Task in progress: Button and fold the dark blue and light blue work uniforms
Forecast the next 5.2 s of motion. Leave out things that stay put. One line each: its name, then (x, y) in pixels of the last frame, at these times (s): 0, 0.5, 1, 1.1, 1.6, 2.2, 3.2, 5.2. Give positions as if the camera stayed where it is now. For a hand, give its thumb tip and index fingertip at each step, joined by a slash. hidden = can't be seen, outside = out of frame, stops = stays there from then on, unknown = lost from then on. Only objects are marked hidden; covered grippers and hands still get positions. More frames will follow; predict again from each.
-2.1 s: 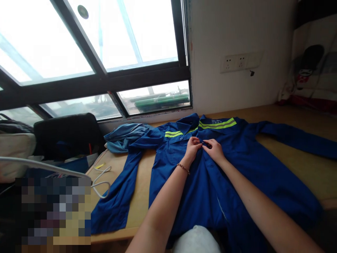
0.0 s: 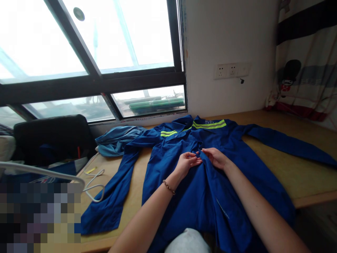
dark blue work jacket with reflective stripes: (203, 169) (202, 169) (201, 170) (201, 170) (202, 170) (202, 170) (204, 165) (201, 161)
left hand: (199, 158)/(196, 156) (198, 157)/(195, 156) (197, 156)/(195, 156) (197, 156)/(196, 155) (195, 156)/(191, 154) (200, 159)/(194, 154) (191, 183)/(191, 166) (72, 218)/(58, 212)
right hand: (202, 151)/(198, 153) (199, 153)/(198, 154) (199, 154)/(198, 154) (198, 154)/(197, 154) (197, 157)/(195, 157) (199, 153)/(200, 156) (204, 164)/(206, 159) (213, 168)/(212, 165)

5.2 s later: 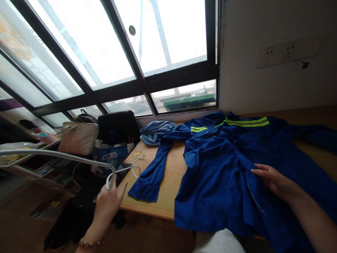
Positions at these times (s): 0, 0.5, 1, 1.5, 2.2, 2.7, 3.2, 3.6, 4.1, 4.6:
dark blue work jacket with reflective stripes: (236, 162) (244, 160) (245, 158) (235, 155) (231, 155) (232, 153) (232, 153) (231, 152) (236, 150) (238, 151)
left hand: (131, 183)/(123, 176) (247, 176)/(240, 166) (230, 175)/(230, 166) (230, 163)/(226, 163) (228, 164)/(225, 164) (234, 161)/(229, 159) (230, 162)/(228, 158) (228, 162)/(227, 157) (231, 161)/(227, 152) (232, 164)/(228, 149)

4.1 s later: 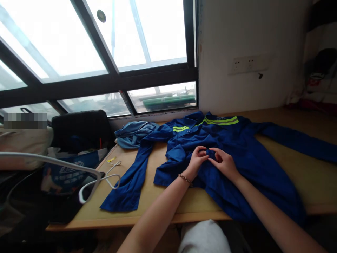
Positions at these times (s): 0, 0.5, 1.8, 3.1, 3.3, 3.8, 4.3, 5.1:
dark blue work jacket with reflective stripes: (213, 146) (215, 147) (215, 147) (218, 149) stops
left hand: (210, 156)/(206, 149) (210, 159)/(207, 146) (210, 157)/(207, 149) (216, 163)/(215, 151) (219, 169)/(215, 150) (223, 181)/(219, 170) (217, 161)/(216, 162) (213, 155)/(212, 156)
right hand: (211, 158)/(210, 150) (212, 159)/(210, 151) (211, 161)/(208, 150) (224, 156)/(223, 154) (232, 153)/(227, 153) (234, 152)/(230, 153) (236, 152)/(230, 152) (224, 160)/(218, 158)

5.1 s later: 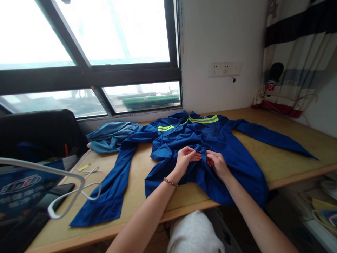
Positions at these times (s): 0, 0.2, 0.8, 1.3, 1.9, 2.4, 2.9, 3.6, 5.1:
dark blue work jacket with reflective stripes: (202, 145) (202, 146) (202, 146) (203, 146) (203, 146) (202, 146) (203, 147) (202, 147) (199, 166)
left hand: (197, 151)/(196, 152) (199, 152)/(197, 153) (203, 156)/(199, 157) (201, 154)/(198, 155) (199, 160)/(201, 156) (201, 156)/(199, 158) (203, 157)/(199, 158) (198, 157)/(197, 156) (122, 232)/(137, 212)
right hand: (207, 154)/(202, 154) (206, 155)/(201, 153) (203, 159)/(203, 162) (201, 158)/(202, 157) (204, 156)/(203, 156) (204, 156)/(200, 155) (202, 158)/(203, 159) (200, 160)/(201, 161) (279, 206)/(262, 192)

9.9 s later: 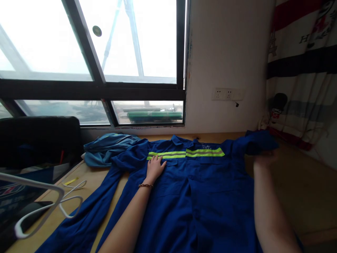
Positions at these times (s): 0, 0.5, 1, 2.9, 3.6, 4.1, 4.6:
left hand: (166, 161)/(163, 157) (166, 160)/(164, 155) (167, 160)/(168, 157) (160, 158)/(156, 151) (146, 153)/(145, 155) (120, 150)/(124, 148) (176, 174)/(179, 162)
right hand: (274, 150)/(267, 143) (271, 135)/(270, 137) (210, 142)/(206, 140) unknown

